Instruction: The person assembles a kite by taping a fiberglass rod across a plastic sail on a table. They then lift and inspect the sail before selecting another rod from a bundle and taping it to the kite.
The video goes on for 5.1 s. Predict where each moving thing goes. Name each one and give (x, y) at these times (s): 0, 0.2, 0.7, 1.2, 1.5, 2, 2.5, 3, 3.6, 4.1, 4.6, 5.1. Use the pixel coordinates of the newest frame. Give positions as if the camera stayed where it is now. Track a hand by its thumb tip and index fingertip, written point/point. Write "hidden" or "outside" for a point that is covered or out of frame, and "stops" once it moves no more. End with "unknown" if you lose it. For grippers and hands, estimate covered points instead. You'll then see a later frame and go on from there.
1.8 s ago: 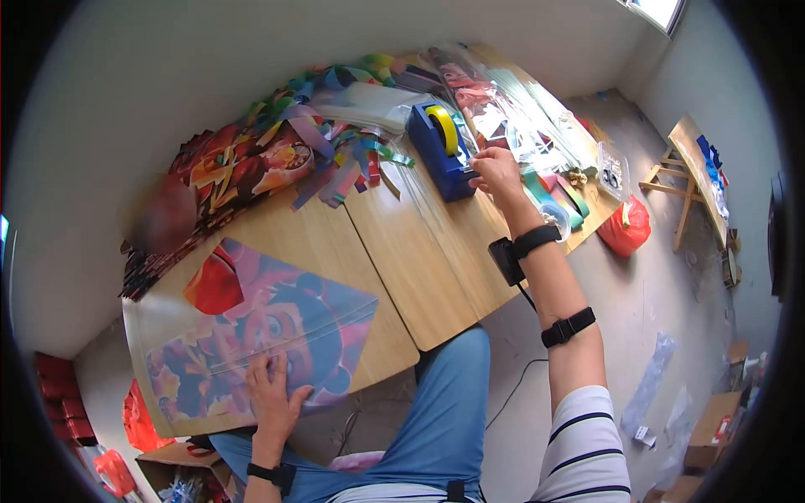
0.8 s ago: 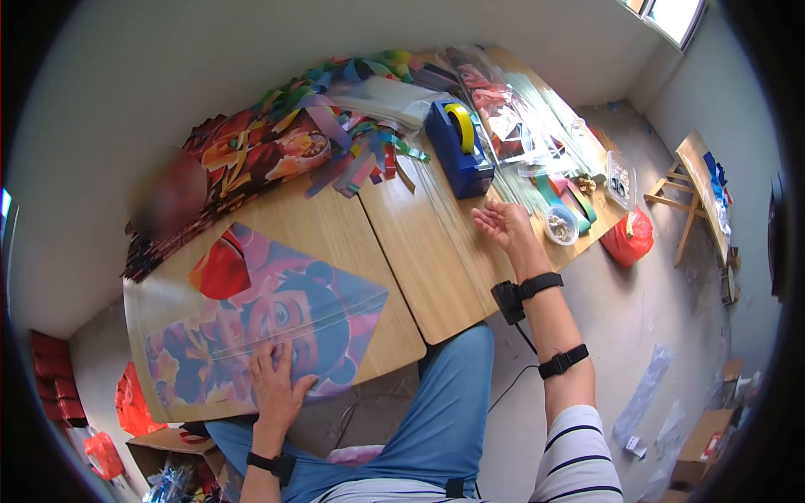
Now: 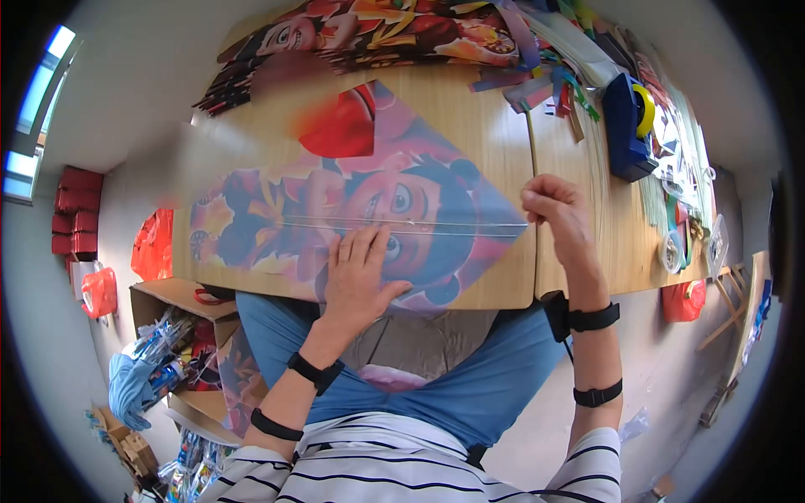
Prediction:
cartoon-printed plastic kite sail: (352, 211) (352, 211) (352, 211) (352, 211) (352, 211) (352, 211) (352, 211) (352, 211) (352, 211) (352, 211) (334, 208) (334, 212)
piece of clear tape: (525, 206) (430, 226) (409, 225) hidden hidden hidden hidden hidden hidden hidden hidden hidden
left hand: (404, 286)/(386, 230) (402, 286)/(381, 229) (401, 286)/(385, 230) (403, 285)/(387, 232) (403, 285)/(388, 235) (401, 285)/(388, 236) (402, 284)/(386, 235) (405, 284)/(392, 235) (404, 286)/(391, 234) (403, 286)/(388, 235) (371, 284)/(340, 227) (288, 267)/(248, 230)
right hand: (525, 195)/(525, 198) (434, 227)/(435, 232) (411, 234)/(417, 235) (454, 227)/(460, 237) (397, 237)/(399, 232) (399, 232)/(399, 232) (413, 228)/(414, 227) (420, 229)/(422, 227) (427, 234)/(427, 229) (465, 257)/(481, 226) (455, 195)/(460, 164) (353, 108)/(351, 91)

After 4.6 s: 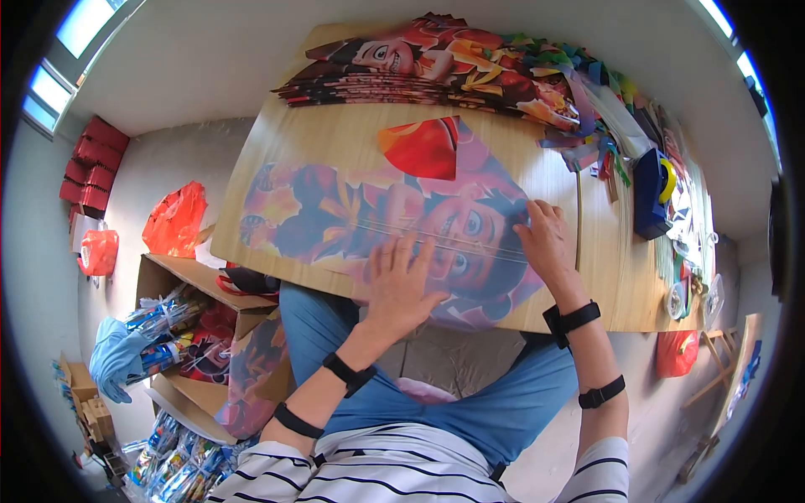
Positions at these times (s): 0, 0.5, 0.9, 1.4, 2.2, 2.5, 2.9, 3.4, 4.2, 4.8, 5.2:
cartoon-printed plastic kite sail: (402, 224) (394, 225) (385, 219) (404, 217) (381, 220) (399, 148) (457, 141) (480, 153) (471, 165) (469, 175) (475, 173)
left hand: (441, 295)/(429, 239) (353, 269)/(319, 225) (302, 213)/(278, 191) (296, 149)/(283, 128) (270, 108)/(268, 110) outside (485, 24)/(488, 5) (652, 325)/(691, 344) (413, 249)/(407, 185) (397, 235)/(398, 172) (399, 279)/(391, 215)
right hand: (521, 230)/(529, 205) (441, 138)/(442, 122) (462, 146)/(465, 146) (501, 164)/(504, 166) (495, 181)/(495, 184) (509, 160)/(501, 165) (538, 192)/(527, 193) (554, 212)/(541, 209) (619, 238)/(620, 238) (626, 211)/(624, 210) (627, 250)/(626, 252)

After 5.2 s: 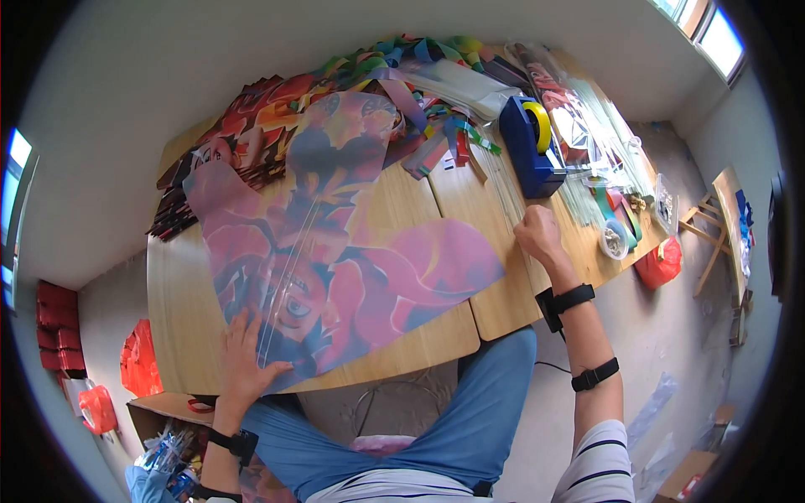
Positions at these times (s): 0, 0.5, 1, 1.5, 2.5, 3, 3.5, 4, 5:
cartoon-printed plastic kite sail: (306, 245) (286, 258) (285, 266) (286, 273) stops
thin fiberglass rod with connector: (509, 204) (505, 244) (358, 325) (308, 348) (316, 354) (321, 356) (335, 357) (331, 358) (349, 354)
left hand: (288, 368)/(255, 317) (259, 371)/(233, 318) (234, 357)/(220, 333) (266, 375)/(257, 366) (242, 367)/(226, 343) (317, 361)/(315, 354) (330, 358)/(328, 354) (320, 361)/(319, 355) (333, 358)/(332, 356)
right hand: (523, 224)/(525, 224) (539, 259)/(535, 259) (432, 333)/(424, 333) (412, 330)/(396, 327) (436, 335)/(426, 310) (408, 340)/(405, 335) (422, 336)/(419, 335) (434, 334)/(429, 334) (455, 332)/(453, 331)

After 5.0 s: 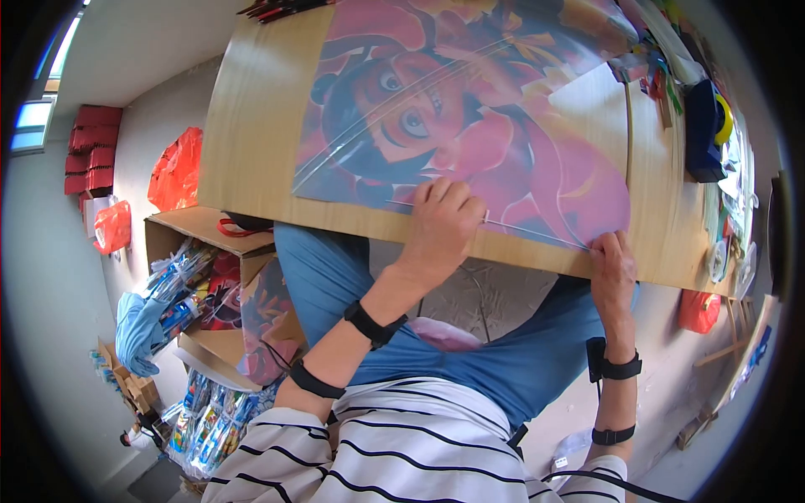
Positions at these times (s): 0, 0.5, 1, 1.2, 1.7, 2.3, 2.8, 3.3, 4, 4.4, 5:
thin fiberglass rod with connector: (487, 221) (488, 224) (484, 222) (487, 223) (498, 224) (487, 221) (487, 223) (481, 226) (475, 217) (484, 219) (462, 214)
left hand: (473, 219)/(476, 216) (476, 223)/(483, 217) (472, 222)/(474, 214) (477, 222)/(477, 218) (494, 226)/(496, 218) (480, 221)/(481, 213) (470, 222)/(475, 220) (461, 225)/(464, 223) (463, 214)/(464, 212) (470, 218)/(479, 213) (439, 214)/(440, 208)
right hand: (598, 252)/(601, 251) (598, 252)/(600, 250) (605, 251)/(608, 245) (615, 254)/(619, 250) (583, 244)/(585, 241) (581, 244)/(585, 241) (583, 246)/(586, 241) (581, 244)/(584, 243) (576, 238)/(579, 237) stops

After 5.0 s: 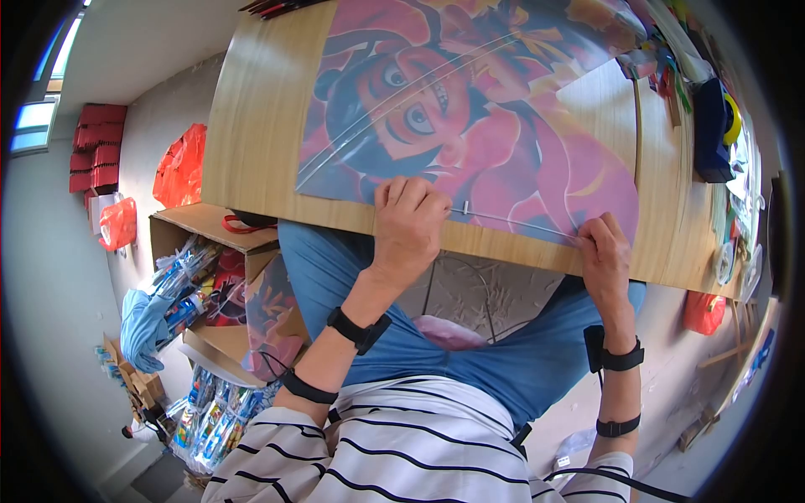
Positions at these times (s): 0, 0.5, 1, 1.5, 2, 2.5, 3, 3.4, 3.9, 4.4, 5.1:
thin fiberglass rod with connector: (468, 213) (479, 214) (483, 214) (488, 215) (495, 220) (492, 220) (535, 234) (546, 235) (540, 233) (544, 237) (538, 233)
left hand: (445, 212)/(445, 206) (464, 212)/(466, 212) (468, 213)/(469, 210) (471, 212)/(472, 211) (479, 215)/(481, 210) (510, 219)/(518, 210) (594, 235)/(604, 227) (610, 237)/(622, 230) (603, 228)/(614, 219) (608, 232)/(619, 224) (642, 239)/(645, 227)
right hand: (586, 238)/(588, 237) (591, 243)/(593, 239) (591, 242)/(595, 240) (594, 243)/(597, 241) (620, 244)/(623, 242) (702, 190)/(699, 192) (675, 167)/(670, 167) (681, 143)/(685, 151) (678, 136)/(675, 137) (687, 222)/(686, 224) (675, 201)/(673, 200)

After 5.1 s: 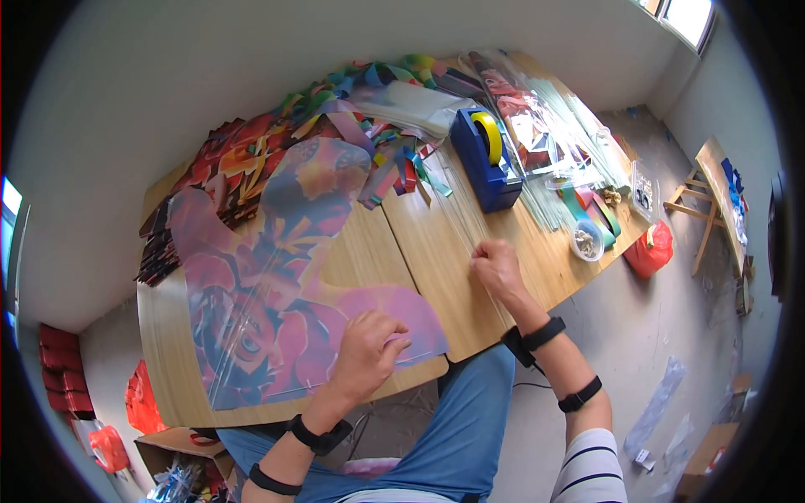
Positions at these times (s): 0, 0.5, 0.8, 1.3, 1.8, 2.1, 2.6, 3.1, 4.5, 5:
thin fiberglass rod with connector: (361, 375) (361, 375) (361, 375) (361, 375) (361, 375) (361, 375) (361, 375) (361, 375) (375, 332) (367, 332)
thin fiberglass rod: hidden hidden hidden hidden hidden hidden (461, 195) (490, 247) (508, 245) hidden
left hand: (407, 342)/(401, 333) (386, 345)/(382, 336) (384, 348)/(380, 338) (390, 351)/(384, 342) unknown
right hand: (474, 260)/(475, 260) (463, 218)/(466, 217) (485, 233)/(482, 236) (455, 233)/(458, 232) (483, 224)/(485, 225) (474, 221)/(478, 223) (475, 212)/(475, 211) (516, 272)/(520, 274) (515, 289)/(536, 278) (463, 247)/(493, 229)

